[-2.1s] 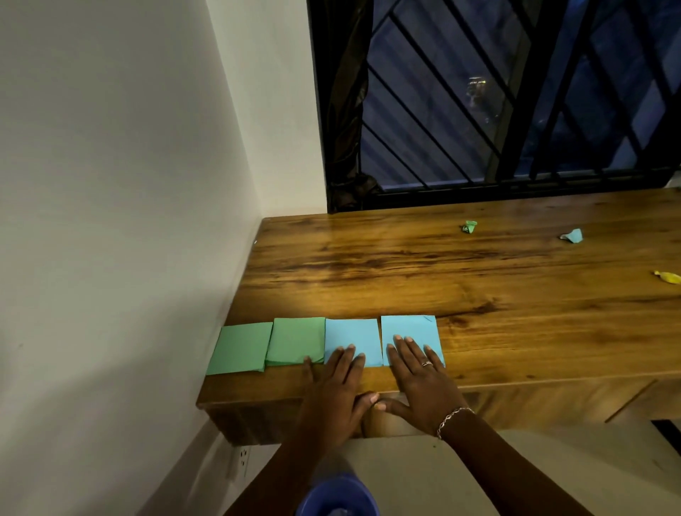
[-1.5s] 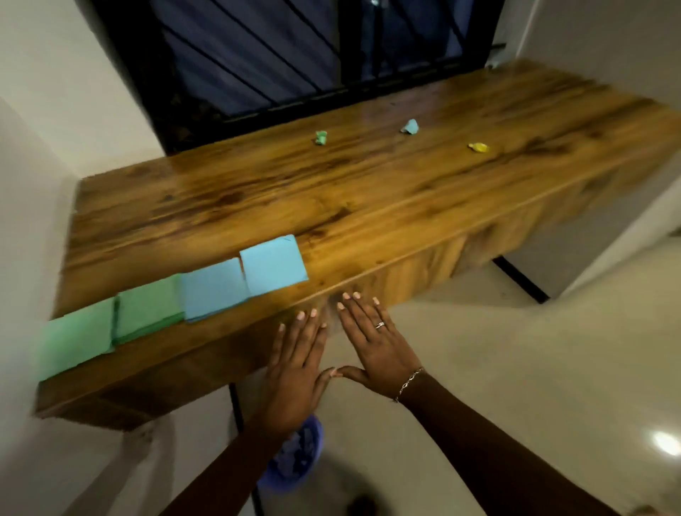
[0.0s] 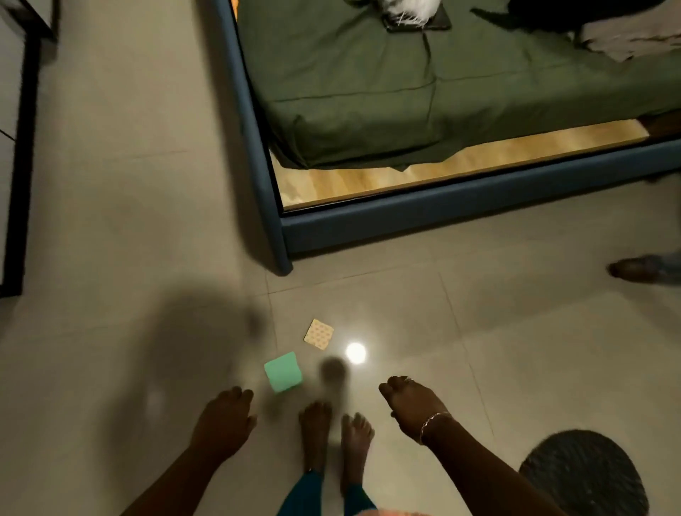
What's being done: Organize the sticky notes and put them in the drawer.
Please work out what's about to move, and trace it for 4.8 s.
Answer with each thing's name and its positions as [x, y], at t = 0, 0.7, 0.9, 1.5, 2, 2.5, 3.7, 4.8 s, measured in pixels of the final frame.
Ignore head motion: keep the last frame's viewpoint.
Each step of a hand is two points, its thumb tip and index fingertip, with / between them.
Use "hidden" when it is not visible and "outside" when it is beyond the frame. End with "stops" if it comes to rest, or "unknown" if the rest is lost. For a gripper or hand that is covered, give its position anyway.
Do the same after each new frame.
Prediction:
green sticky note pad: [283, 371] [286, 369] [288, 368] [287, 373] [282, 372] outside hidden hidden
yellow sticky note pad with patterned back: [318, 334] [312, 336] [314, 339] [321, 347] [328, 331] [13, 475] hidden hidden
left hand: [248, 433]/[241, 412] [271, 404]/[270, 380] [276, 393]/[275, 365] [274, 380]/[273, 375] [250, 389]/[254, 379] outside unknown
right hand: [397, 398]/[384, 382] [333, 339]/[326, 334] [330, 339]/[317, 330] [346, 356]/[334, 343] [377, 343]/[355, 331] [161, 467]/[42, 483] unknown

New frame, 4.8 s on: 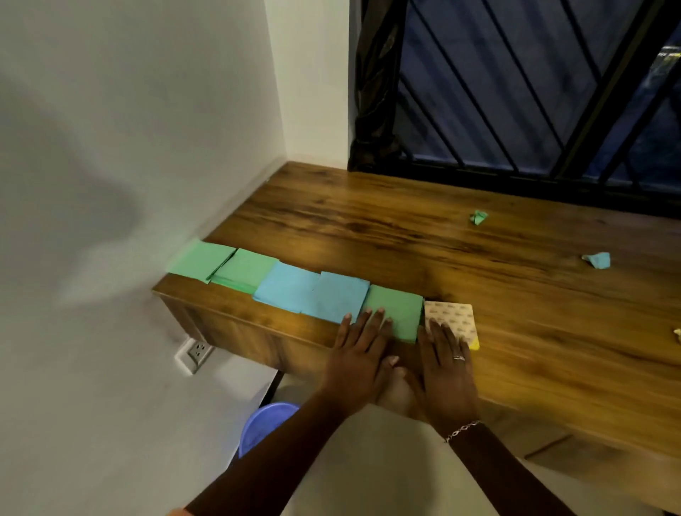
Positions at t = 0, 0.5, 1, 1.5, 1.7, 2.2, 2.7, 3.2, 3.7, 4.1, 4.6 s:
blue sticky note pad: [336, 297] [336, 297] [336, 297] [336, 297] [336, 297] [336, 297] [336, 297] [336, 297] [336, 297] [333, 303] [323, 339]
green sticky note pad: [393, 313] [390, 314] [390, 314] [390, 314] [390, 314] [390, 314] [390, 314] [390, 314] [390, 314] [390, 317] [385, 358]
wooden desk drawer: [346, 372] [346, 372] [343, 375] [342, 399] [327, 414] [315, 435] [281, 515] outside [295, 494] stops
left hand: [388, 346]/[380, 322] [275, 367]/[284, 373] [279, 363]/[307, 372] [275, 384]/[297, 387] [275, 370]/[248, 356] [318, 384]/[315, 386] [273, 442]/[286, 452] [262, 489]/[268, 489] [341, 356]/[342, 303] [339, 341]/[348, 310] [319, 402]/[332, 381]
right hand: [404, 356]/[421, 332] [369, 408]/[364, 397] [386, 410]/[392, 401] [376, 440]/[380, 434] [342, 434]/[340, 434] [342, 368]/[335, 403] [319, 421]/[306, 487] [302, 464]/outside [355, 354]/[366, 305] [366, 360]/[377, 310] [377, 379]/[370, 360]

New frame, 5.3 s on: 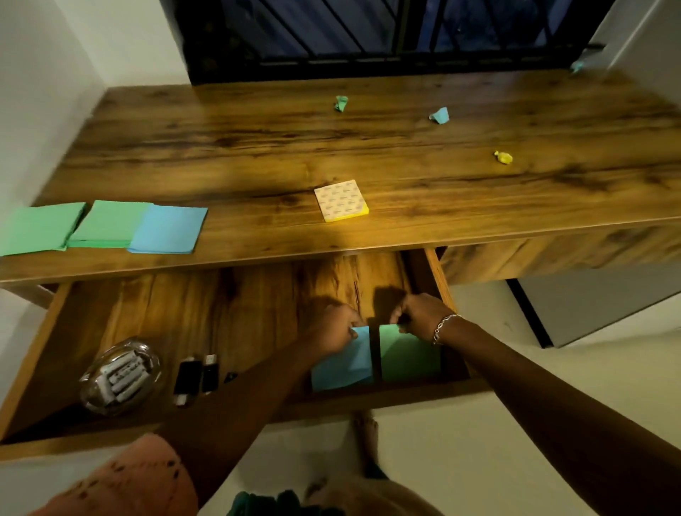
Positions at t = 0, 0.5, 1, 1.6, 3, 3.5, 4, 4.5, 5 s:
green sticky note pad: [43, 228] [43, 228] [43, 228] [43, 228] [43, 228] [43, 228] [43, 228] [41, 225] [144, 257]
green sticky note pad: [109, 223] [109, 223] [109, 223] [106, 228] [340, 356] [333, 355] stops
blue sticky note pad: [168, 229] [168, 229] [168, 229] [169, 229] [413, 347] [412, 357] stops
blue sticky note pad: [345, 361] [355, 351] stops
left hand: [354, 329]/[360, 323] [349, 335]/[355, 307] [231, 241]/[230, 238] [142, 259]/[126, 229] [339, 329]/[341, 313] [332, 334]/[330, 292] [149, 298]/[110, 240] [97, 280]/[41, 226] [138, 330]/[136, 289]
right hand: [398, 326]/[389, 320] [396, 317]/[392, 306] [293, 272]/[298, 284] [188, 296]/[194, 248] [402, 313]/[391, 308] [384, 308]/[368, 293] [242, 262]/[242, 262] [230, 255]/[228, 240] [277, 252]/[274, 233]

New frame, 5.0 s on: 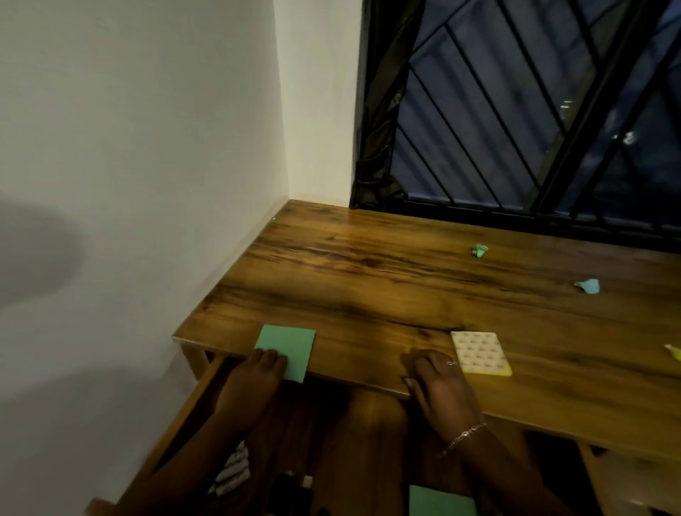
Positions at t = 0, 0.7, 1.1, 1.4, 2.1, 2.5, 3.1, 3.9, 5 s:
green sticky note pad: [285, 351] [412, 444] outside outside outside outside outside hidden hidden
yellow sticky note pad with patterned back: [481, 353] [487, 389] [543, 514] outside outside outside outside hidden hidden
wooden desk drawer: [346, 479] [346, 479] [346, 479] [346, 479] [346, 479] [346, 479] outside [379, 418] [383, 412]
left hand: [260, 423]/[272, 381] [387, 449]/[404, 424] [441, 480]/[447, 465] [444, 492]/[448, 472] outside/[426, 458] outside/[351, 513] outside/[351, 499] [370, 411]/[365, 365] [392, 423]/[365, 372]
right hand: [407, 388]/[410, 368] [490, 432]/[480, 392] [530, 504]/[507, 469] outside/[502, 512] [475, 515]/[470, 493] outside/[393, 506] outside/[390, 503] [395, 430]/[399, 380] [390, 415]/[388, 386]

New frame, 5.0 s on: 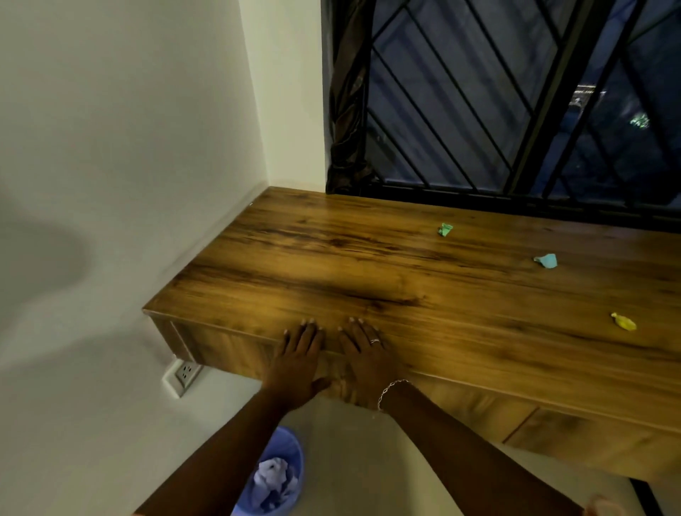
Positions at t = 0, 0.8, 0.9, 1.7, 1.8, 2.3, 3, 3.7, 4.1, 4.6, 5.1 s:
crumpled yellow paper: [624, 321] [624, 321] [624, 321] hidden hidden hidden hidden [461, 288] [306, 427] [252, 421] [284, 424]
crumpled blue paper: outside outside outside outside outside outside [625, 245] [466, 288] [323, 394] hidden hidden
left hand: [338, 385]/[318, 340] [504, 367]/[468, 356] [537, 353]/[489, 339] unknown
right hand: [337, 377]/[341, 353] [521, 373]/[529, 341] [540, 371]/[549, 346] unknown

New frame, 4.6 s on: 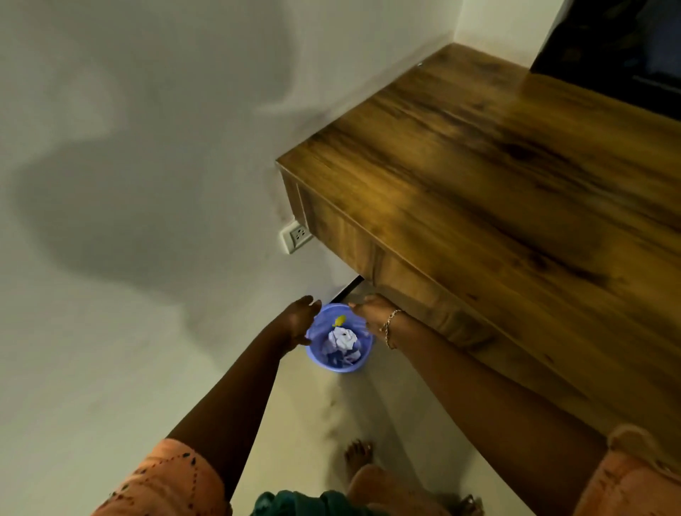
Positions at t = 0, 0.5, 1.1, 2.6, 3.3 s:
crumpled green paper: outside outside outside [463, 212] [333, 299]
crumpled blue paper: outside outside outside [535, 250] [349, 316]
crumpled yellow paper: [339, 320] [369, 342] hidden hidden hidden
left hand: [324, 304]/[331, 304] [415, 212]/[415, 205] outside [470, 223]/[480, 215] [340, 287]/[336, 265]
right hand: [350, 307]/[349, 312] [467, 242]/[467, 219] outside [517, 255]/[520, 246] [355, 287]/[342, 265]

